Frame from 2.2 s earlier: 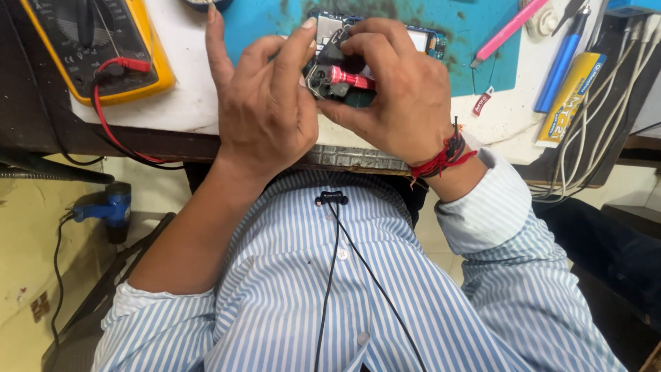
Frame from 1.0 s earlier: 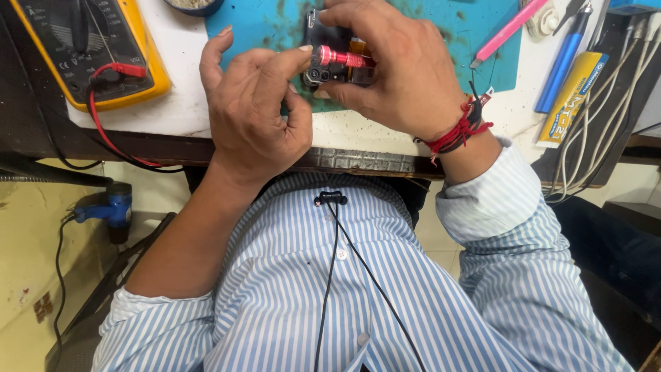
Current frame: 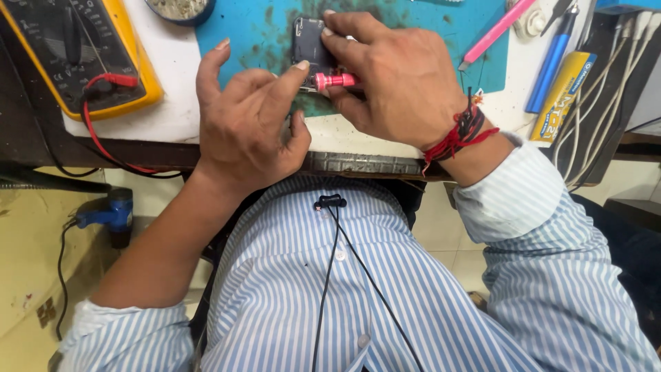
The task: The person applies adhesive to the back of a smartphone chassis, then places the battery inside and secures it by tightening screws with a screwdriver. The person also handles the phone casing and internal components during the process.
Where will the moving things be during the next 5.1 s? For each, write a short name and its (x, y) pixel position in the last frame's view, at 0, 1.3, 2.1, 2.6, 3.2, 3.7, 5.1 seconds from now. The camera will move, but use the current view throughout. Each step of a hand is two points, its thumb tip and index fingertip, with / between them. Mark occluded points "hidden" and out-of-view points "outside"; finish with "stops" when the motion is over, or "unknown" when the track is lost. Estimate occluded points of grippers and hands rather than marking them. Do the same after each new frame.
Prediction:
red precision screwdriver: (339, 80) (319, 118) outside (528, 4) (470, 55) (456, 66) (582, 49)
black motherboard cover with camera cutouts: (312, 54) (311, 61) (280, 49) stops
small black speaker cover: hidden outside outside (475, 2) (429, 61) (431, 62) (396, 60)
left hand: (291, 111)/(301, 63) (310, 99)/outside (318, 94)/(282, 22) (318, 90)/(285, 26) (315, 89)/(292, 39) (317, 90)/(295, 41) (368, 102)/(366, 16)
right hand: (334, 90)/(329, 33) (335, 107)/(326, 29) outside outside (431, 67)/(452, 48) (421, 104)/(440, 41) (548, 52)/(574, 30)

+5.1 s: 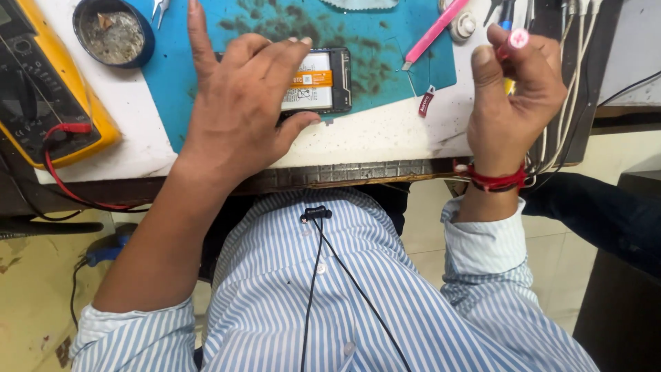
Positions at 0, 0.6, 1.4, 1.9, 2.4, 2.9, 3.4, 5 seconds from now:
red precision screwdriver: (509, 45) (441, 81) (401, 111) (392, 115) (384, 110) (377, 74) (372, 76) hidden
opened smartphone with battery: (302, 81) (272, 75) (272, 75) (272, 75) (272, 75) (275, 77) (273, 80) (268, 76)
left hand: (319, 120)/(299, 43) (341, 121)/(328, 97) (333, 121)/(327, 115) (334, 123)/(326, 116) (339, 124)/(330, 96) (341, 122)/(332, 93) (340, 119)/(334, 92) (337, 127)/(325, 95)
right hand: (479, 52)/(498, 29) (437, 84)/(490, 64) (407, 116)/(453, 100) (400, 120)/(444, 103) (393, 118)/(428, 95) (375, 80)/(394, 49) (370, 79)/(406, 68) outside

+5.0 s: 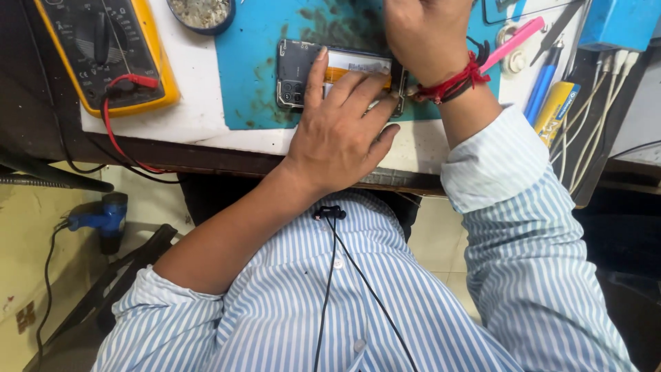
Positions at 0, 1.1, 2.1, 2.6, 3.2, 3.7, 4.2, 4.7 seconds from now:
red precision screwdriver: hidden (442, 79) (447, 47) (443, 46) (442, 43) (414, 22) outside outside
opened smartphone with battery: (340, 70) (352, 77) (344, 72) (350, 69) (353, 68) (355, 67) (350, 72) (345, 74)
left hand: (394, 131)/(390, 99) (366, 99)/(366, 90) (383, 123)/(374, 106) (389, 121)/(380, 106) (388, 121)/(379, 105) (386, 120)/(379, 104) (389, 126)/(381, 108) (363, 100)/(352, 85)
right hand: outside/(405, 6) (454, 82)/(487, 46) (446, 45)/(467, 23) (430, 51)/(457, 33) (430, 47)/(472, 38) (422, 43)/(463, 37) outside outside

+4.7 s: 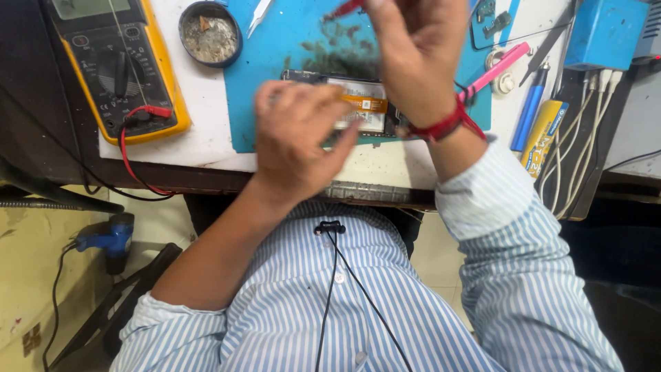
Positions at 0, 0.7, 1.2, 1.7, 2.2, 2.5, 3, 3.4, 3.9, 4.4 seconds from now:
red precision screwdriver: (346, 8) (410, 70) (402, 90) (351, 66) (332, 71) (324, 63) hidden hidden hidden hidden
left hand: (360, 121)/(349, 107) (345, 108)/(338, 102) (344, 109)/(341, 101) (284, 102)/(267, 96) (269, 100)/(269, 88) (269, 99)/(262, 106) (275, 99)/(268, 100) (319, 130)/(283, 56) (339, 134)/(308, 47) (319, 102)/(296, 66)
right hand: outside (424, 60)/(450, 29) (400, 99)/(430, 62) (353, 71)/(356, 36) (318, 75)/(327, 59) (322, 67)/(349, 52) (316, 65)/(336, 51) (312, 62)/(334, 41) unknown

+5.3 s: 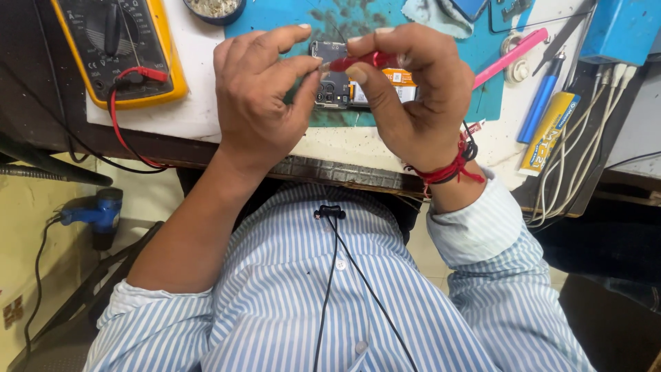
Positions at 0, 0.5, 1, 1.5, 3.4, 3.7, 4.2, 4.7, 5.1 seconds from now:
red precision screwdriver: (362, 62) (336, 21) hidden hidden hidden (367, 29) (357, 49) (338, 82) hidden
opened smartphone with battery: (367, 83) (350, 76) (359, 89) (361, 87) (362, 78) (362, 78) (362, 78) (370, 81) (344, 54)
left hand: (317, 78)/(313, 65) (337, 99)/(288, 15) (330, 87)/(311, 67) (327, 86)/(313, 71) (312, 72)/(298, 52) (316, 77)/(304, 64) (312, 80)/(306, 67) (336, 108)/(303, 17) (319, 98)/(307, 21)
right hand: (364, 61)/(390, 27) (336, 22)/outside (327, 20)/(327, 8) (313, 15)/(342, 10) unknown

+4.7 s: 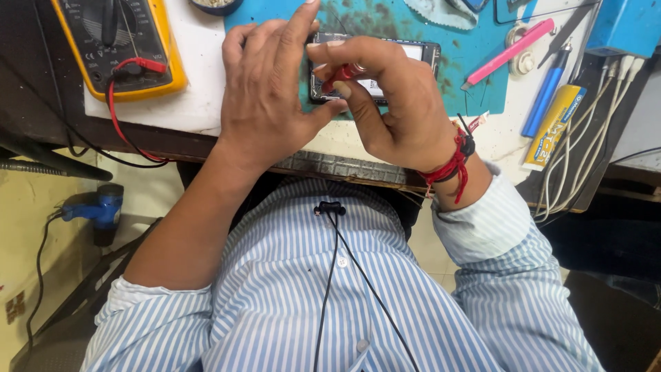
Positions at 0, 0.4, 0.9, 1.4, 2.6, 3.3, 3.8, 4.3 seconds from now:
red precision screwdriver: (342, 75) hidden hidden hidden hidden (377, 34) (336, 48) hidden
opened smartphone with battery: (374, 74) (347, 46) hidden hidden (367, 73) (367, 73) (365, 68) (335, 78)
left hand: (339, 103)/(306, 9) (322, 92)/(310, 12) (320, 92)/(308, 13) (325, 94)/(310, 19) (334, 88)/(307, 31) (316, 73)/(310, 63) (341, 105)/(304, 14) (343, 108)/(304, 9)
right hand: (338, 80)/(334, 52) (326, 93)/(348, 69) (341, 85)/(337, 50) (333, 80)/(332, 56) outside (367, 41)/outside (339, 50)/(334, 17) (337, 44)/(357, 27)

